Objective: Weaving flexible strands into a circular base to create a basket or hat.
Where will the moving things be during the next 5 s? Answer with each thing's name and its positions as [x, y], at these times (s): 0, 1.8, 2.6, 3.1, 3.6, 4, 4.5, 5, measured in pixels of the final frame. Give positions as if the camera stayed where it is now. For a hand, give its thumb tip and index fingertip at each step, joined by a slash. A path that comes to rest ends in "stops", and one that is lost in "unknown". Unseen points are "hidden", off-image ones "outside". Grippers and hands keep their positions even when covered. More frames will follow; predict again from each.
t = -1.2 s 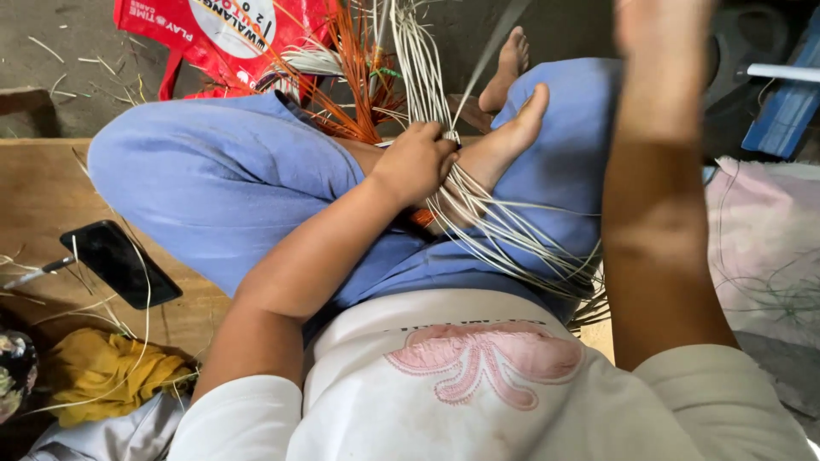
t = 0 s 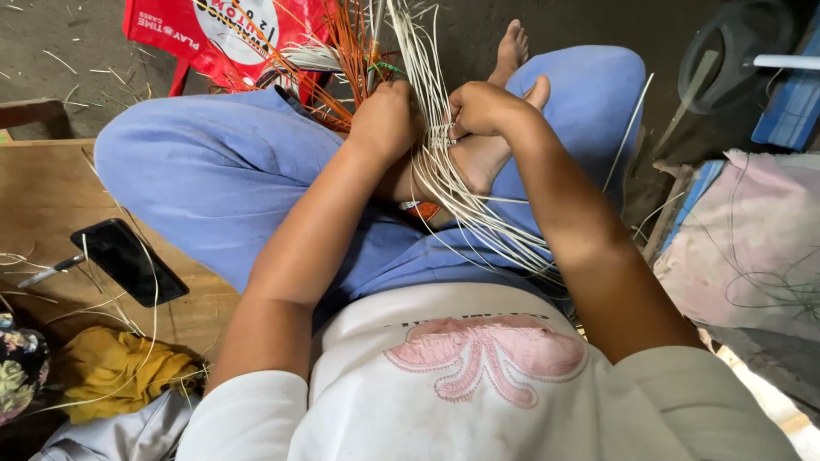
left hand: [419, 116]/[405, 104] [427, 117]/[415, 106] [432, 136]/[449, 117] [436, 86]/[453, 66] [434, 100]/[440, 89] [437, 113]/[425, 91] [443, 129]/[433, 118] [451, 120]/[439, 114]
right hand: [457, 130]/[455, 133] [514, 83]/[514, 32] [477, 89]/[461, 94] [464, 112]/[457, 117] [456, 117]/[464, 125] [450, 118]/[453, 125] [450, 123]/[451, 122] [474, 120]/[472, 126]

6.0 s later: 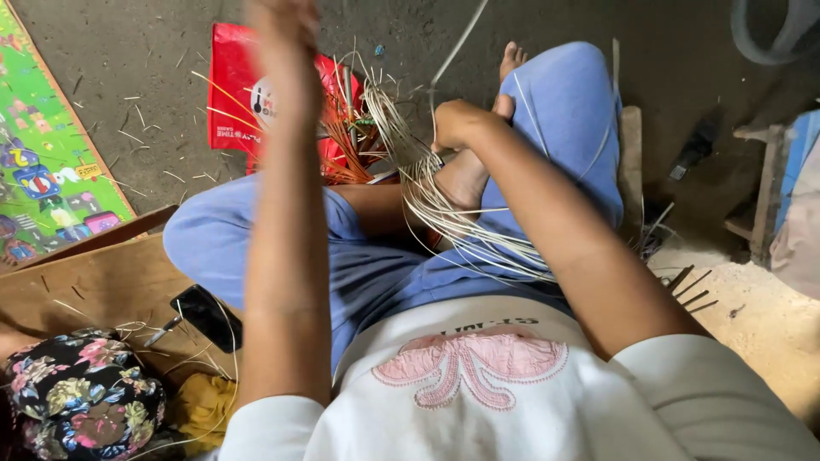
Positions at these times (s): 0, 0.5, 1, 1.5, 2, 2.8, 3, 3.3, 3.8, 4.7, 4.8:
left hand: [342, 41]/[341, 28] [422, 152]/[417, 139] [442, 147]/[428, 137] [409, 57]/[377, 53] [425, 150]/[418, 137] [437, 142]/[424, 139] [437, 136]/[423, 138] [436, 125]/[426, 130] unknown
right hand: [433, 151]/[444, 139] [433, 153]/[442, 148] [443, 138]/[446, 143] [424, 141]/[434, 141] [433, 144]/[440, 139] [437, 139]/[437, 141] [439, 137]/[440, 141] [435, 139]/[441, 144] [431, 144]/[440, 145] [437, 132]/[433, 136] [430, 137]/[429, 136]

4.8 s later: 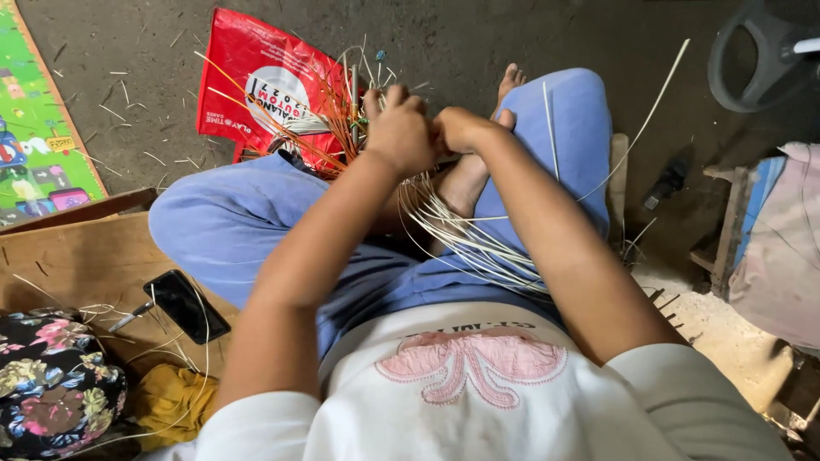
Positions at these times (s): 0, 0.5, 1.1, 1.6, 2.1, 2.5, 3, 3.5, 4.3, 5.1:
left hand: [439, 142]/[427, 140] [253, 213]/[240, 220] [254, 203]/[240, 212] [249, 154]/[241, 139] [376, 159]/[383, 158] [382, 148]/[383, 147] [377, 140]/[377, 139] [385, 150]/[386, 151] [368, 151]/[373, 153] [388, 170]/[383, 169]
right hand: [431, 145]/[430, 144] [427, 154]/[430, 150] [398, 150]/[394, 145] [394, 149]/[399, 153] [393, 158]/[401, 151] [403, 165]/[409, 159] [390, 168]/[388, 166] [390, 169]/[383, 175] [385, 170]/[384, 159] [398, 154]/[399, 157]

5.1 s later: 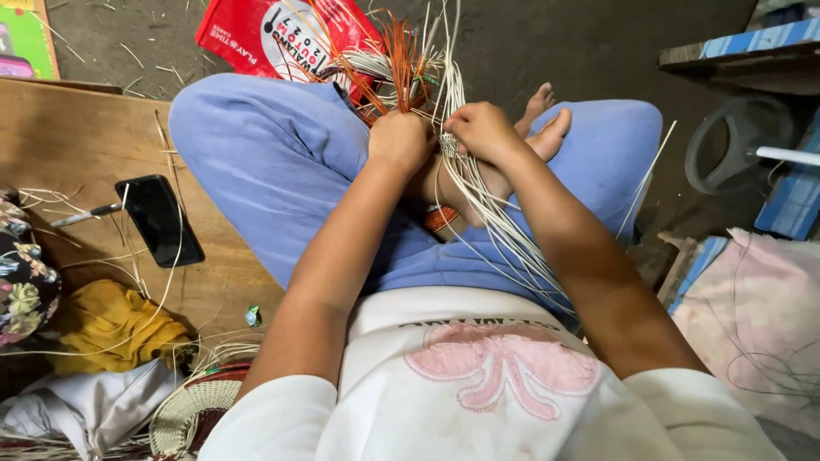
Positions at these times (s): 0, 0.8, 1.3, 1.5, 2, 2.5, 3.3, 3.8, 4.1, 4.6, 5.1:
left hand: [431, 137]/[424, 135] [426, 125]/[415, 126] [413, 117]/[416, 120] [432, 123]/[407, 123] [403, 134]/[395, 130] [359, 131]/[369, 133] [422, 134]/[414, 130] [343, 121]/[333, 118] [270, 93]/[269, 99] [176, 132]/[175, 127] [190, 160]/[193, 166]
right hand: [446, 123]/[444, 127] [437, 149]/[433, 148] [424, 141]/[422, 142] [404, 162]/[402, 162] [430, 148]/[416, 147] [385, 149]/[378, 148] [483, 107]/[477, 95] [470, 145]/[466, 111] [474, 142]/[472, 131] stops

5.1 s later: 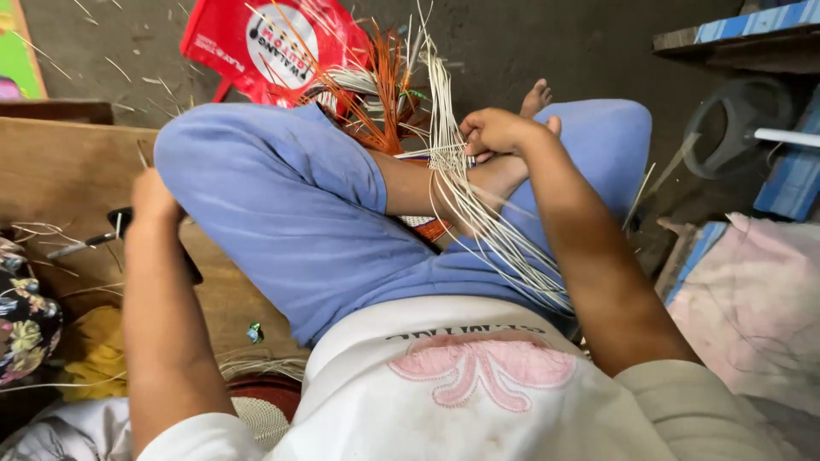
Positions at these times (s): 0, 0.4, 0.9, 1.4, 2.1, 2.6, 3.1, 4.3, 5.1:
left hand: [179, 180]/[182, 185] [138, 128]/[129, 138] [410, 148]/[410, 151] [424, 149]/[417, 146] [424, 125]/[423, 130] [420, 141]/[417, 137] [427, 134]/[428, 134] [426, 136]/[428, 143] [426, 136]/[427, 114]
right hand: [469, 147]/[459, 138] [473, 155]/[476, 156] [457, 158]/[471, 154] [447, 114]/[439, 113] [440, 124]/[443, 126] [471, 137]/[484, 117] [438, 133]/[445, 116] [445, 140]/[453, 140] [441, 124]/[451, 139]

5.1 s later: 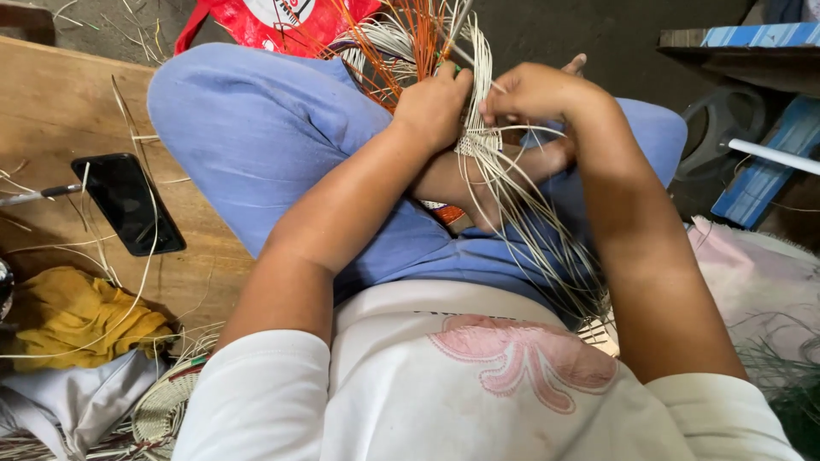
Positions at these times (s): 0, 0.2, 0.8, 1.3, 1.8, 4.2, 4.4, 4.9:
left hand: [455, 114]/[461, 89] [455, 113]/[459, 105] [448, 129]/[447, 129] [447, 123]/[449, 127] [457, 132]/[453, 130] [469, 132]/[469, 126] [466, 132]/[463, 129] [466, 129]/[460, 121]
right hand: [480, 105]/[486, 122] [469, 83]/[481, 94] [469, 108]/[479, 114] [471, 107]/[469, 109] [460, 130]/[468, 134] [460, 148]/[496, 133] [459, 147]/[489, 147] [494, 58]/[497, 49]

